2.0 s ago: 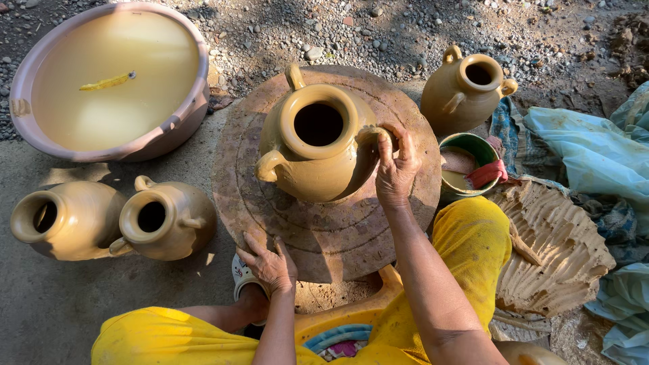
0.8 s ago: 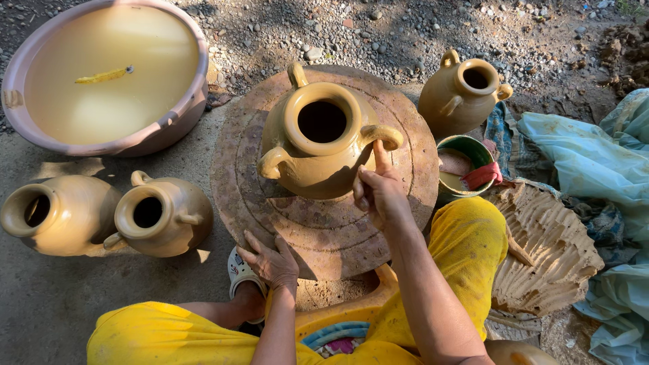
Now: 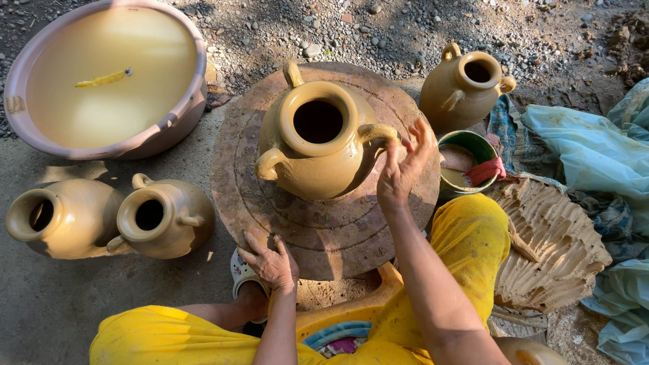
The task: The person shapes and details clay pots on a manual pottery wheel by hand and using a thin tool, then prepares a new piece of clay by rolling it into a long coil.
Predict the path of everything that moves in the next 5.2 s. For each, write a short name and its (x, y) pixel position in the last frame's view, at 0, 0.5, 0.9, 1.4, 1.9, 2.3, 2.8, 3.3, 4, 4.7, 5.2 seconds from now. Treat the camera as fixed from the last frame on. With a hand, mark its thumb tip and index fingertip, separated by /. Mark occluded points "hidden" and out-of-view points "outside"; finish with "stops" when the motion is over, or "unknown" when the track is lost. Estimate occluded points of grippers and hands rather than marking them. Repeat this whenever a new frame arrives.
left hand: (278, 236)/(244, 233) (277, 236)/(242, 232) (276, 235)/(240, 233) (276, 236)/(241, 233) (274, 238)/(240, 234) (275, 236)/(242, 231) (261, 244)/(244, 232) (278, 238)/(245, 234) (256, 228)/(228, 221) (244, 237)/(222, 236) (239, 238)/(227, 235)
right hand: (390, 138)/(421, 121) (378, 181)/(371, 154) (376, 185)/(359, 163) (371, 157)/(403, 125) (389, 180)/(380, 143) (376, 173)/(382, 142) (372, 163)/(366, 151) (370, 167)/(393, 153) (411, 164)/(396, 141) (383, 187)/(352, 160) (346, 196)/(326, 165)

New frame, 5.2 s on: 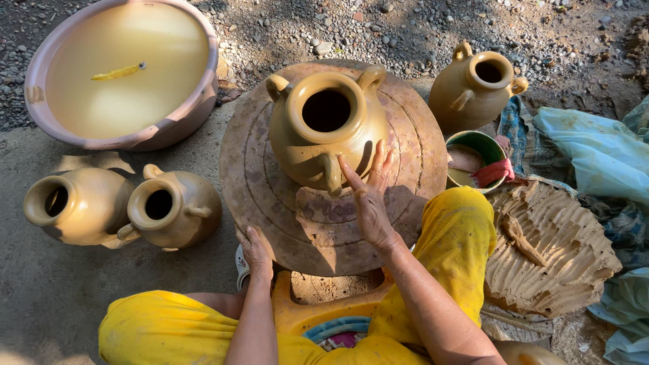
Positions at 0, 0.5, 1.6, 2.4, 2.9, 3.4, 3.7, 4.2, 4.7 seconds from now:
left hand: (248, 227)/(236, 223) (245, 228)/(236, 228) (243, 227)/(234, 232) (241, 229)/(217, 238) (312, 194)/(298, 170) (311, 189)/(302, 167) (311, 189)/(302, 167) (311, 190)/(302, 168) (314, 194)/(293, 163)
right hand: (358, 191)/(340, 158) (344, 198)/(341, 174) (308, 170)/(375, 114) (338, 159)/(387, 120) (322, 208)/(323, 170) (320, 213)/(319, 175) (324, 208)/(325, 170) (322, 202)/(323, 164) (328, 194)/(326, 160)

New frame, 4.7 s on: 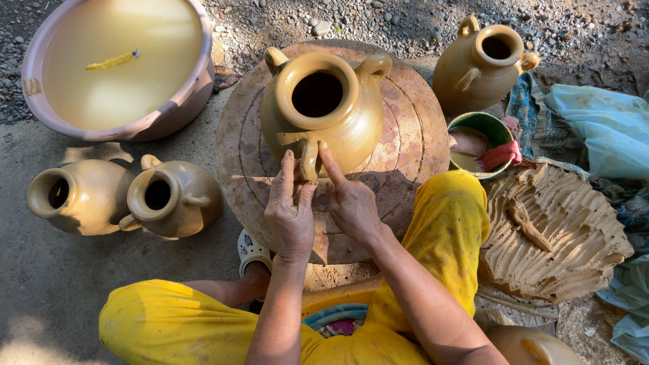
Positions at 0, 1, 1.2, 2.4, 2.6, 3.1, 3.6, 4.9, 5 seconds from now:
round wooden pottery wheel: (333, 152) (333, 152) (333, 152) (333, 152) (333, 152) (333, 152) (315, 161) (329, 158) (330, 159)
wet three-handled clay pot: (321, 115) (321, 115) (321, 115) (321, 115) (321, 115) (321, 115) (308, 121) (320, 122) (321, 123)
left hand: (313, 185)/(291, 154) (316, 190)/(293, 162) (312, 186)/(296, 164) (306, 190)/(282, 159) (297, 193)/(276, 161) (283, 228)/(254, 206) (287, 232)/(260, 204) (345, 258)/(334, 222) (343, 252)/(328, 220)
right hand: (329, 184)/(328, 150) (330, 190)/(323, 162) (327, 201)/(323, 167) (310, 208)/(318, 173) (333, 198)/(323, 170) (350, 182)/(334, 149) (332, 202)/(317, 176) (353, 190)/(365, 161) (349, 190)/(368, 162)

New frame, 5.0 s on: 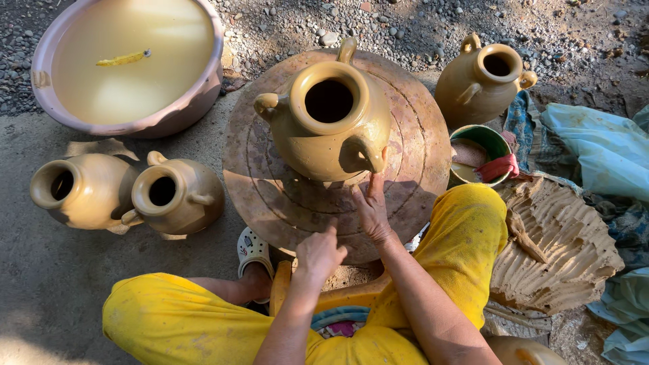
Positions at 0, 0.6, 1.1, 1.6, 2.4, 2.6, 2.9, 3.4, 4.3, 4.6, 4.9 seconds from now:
left hand: (345, 249)/(330, 218) (310, 242)/(284, 193) (332, 243)/(301, 201) (304, 245)/(268, 200) (311, 244)/(277, 202) stops
right hand: (352, 188)/(370, 161) (365, 167)/(396, 134) (374, 160)/(387, 143) (381, 159)/(388, 140) (350, 151)/(382, 108) (363, 148)/(400, 111) (366, 137)/(388, 108) (396, 112)/(395, 106) (377, 124)/(382, 112) (380, 120)/(381, 107) (408, 126)/(407, 112)

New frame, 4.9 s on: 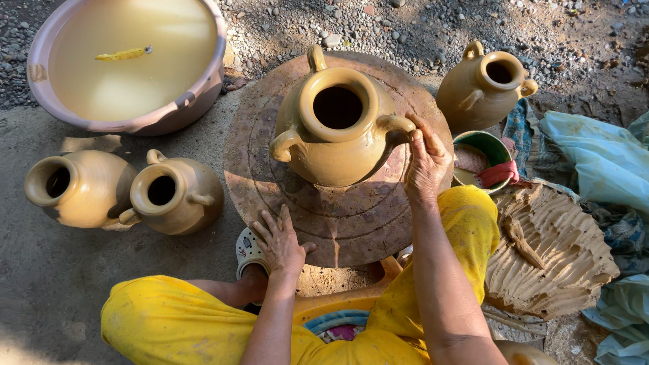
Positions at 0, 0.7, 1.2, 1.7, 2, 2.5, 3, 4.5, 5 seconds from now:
left hand: (315, 247)/(282, 206) (316, 248)/(283, 206) (317, 246)/(283, 210) (296, 238)/(258, 206) (296, 239)/(259, 207) stops
right hand: (417, 133)/(416, 120) (416, 139)/(419, 127) (407, 143)/(416, 120) (401, 134)/(410, 117) (391, 127)/(405, 108) (392, 128)/(409, 103) (407, 136)/(398, 112) (394, 117)/(407, 99) (404, 133)/(393, 120)

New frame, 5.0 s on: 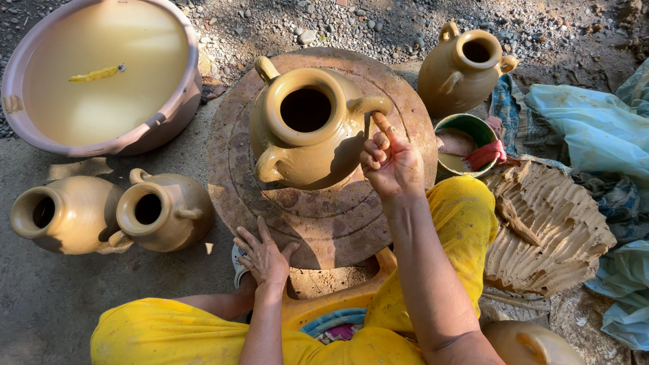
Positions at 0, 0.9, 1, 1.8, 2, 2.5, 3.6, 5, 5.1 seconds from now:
right hand: (390, 129)/(377, 116) (370, 140)/(366, 120) (389, 133)/(387, 120) (364, 132)/(368, 111) (377, 129)/(376, 114) (352, 138)/(368, 109) (351, 79)/(357, 94) (350, 84)/(369, 99) (356, 80)/(363, 102)

